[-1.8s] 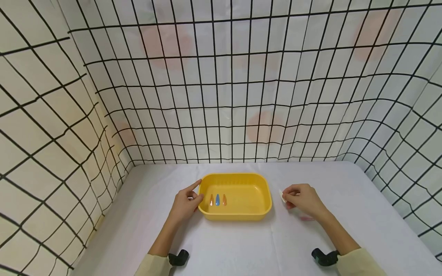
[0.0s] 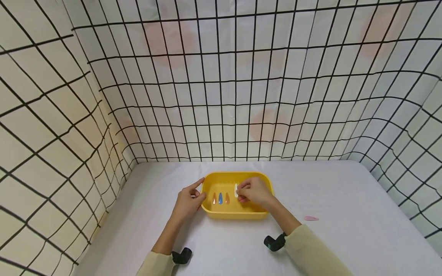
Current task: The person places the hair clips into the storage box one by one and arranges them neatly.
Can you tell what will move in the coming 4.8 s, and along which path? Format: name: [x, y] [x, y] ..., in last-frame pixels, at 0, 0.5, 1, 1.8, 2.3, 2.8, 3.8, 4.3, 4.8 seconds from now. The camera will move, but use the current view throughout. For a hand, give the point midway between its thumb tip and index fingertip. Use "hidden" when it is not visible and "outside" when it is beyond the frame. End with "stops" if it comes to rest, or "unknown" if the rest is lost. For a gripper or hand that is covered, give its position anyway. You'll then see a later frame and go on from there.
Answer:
white hair clip: [236, 190] [234, 194] [233, 196] stops
right hand: [240, 191] [238, 194] [237, 196] [238, 197] [247, 189] [258, 186] [291, 196] [306, 207] [312, 214]

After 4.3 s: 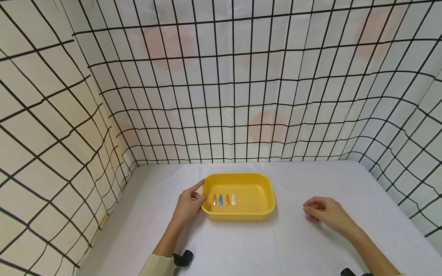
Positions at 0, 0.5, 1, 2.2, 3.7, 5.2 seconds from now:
pink hair clip: [311, 219] [311, 219] [306, 216] hidden [291, 195] [256, 186]
right hand: [306, 207] [311, 214] [307, 212] [306, 214] [292, 191] [259, 185]

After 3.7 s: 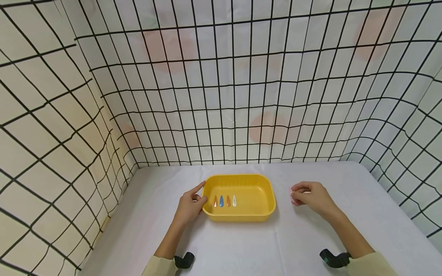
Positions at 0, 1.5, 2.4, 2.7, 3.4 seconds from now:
pink hair clip: [292, 196] [257, 187] [243, 198] [241, 201] [240, 201]
right hand: [293, 192] [260, 186] [245, 195] [244, 197] [244, 200]

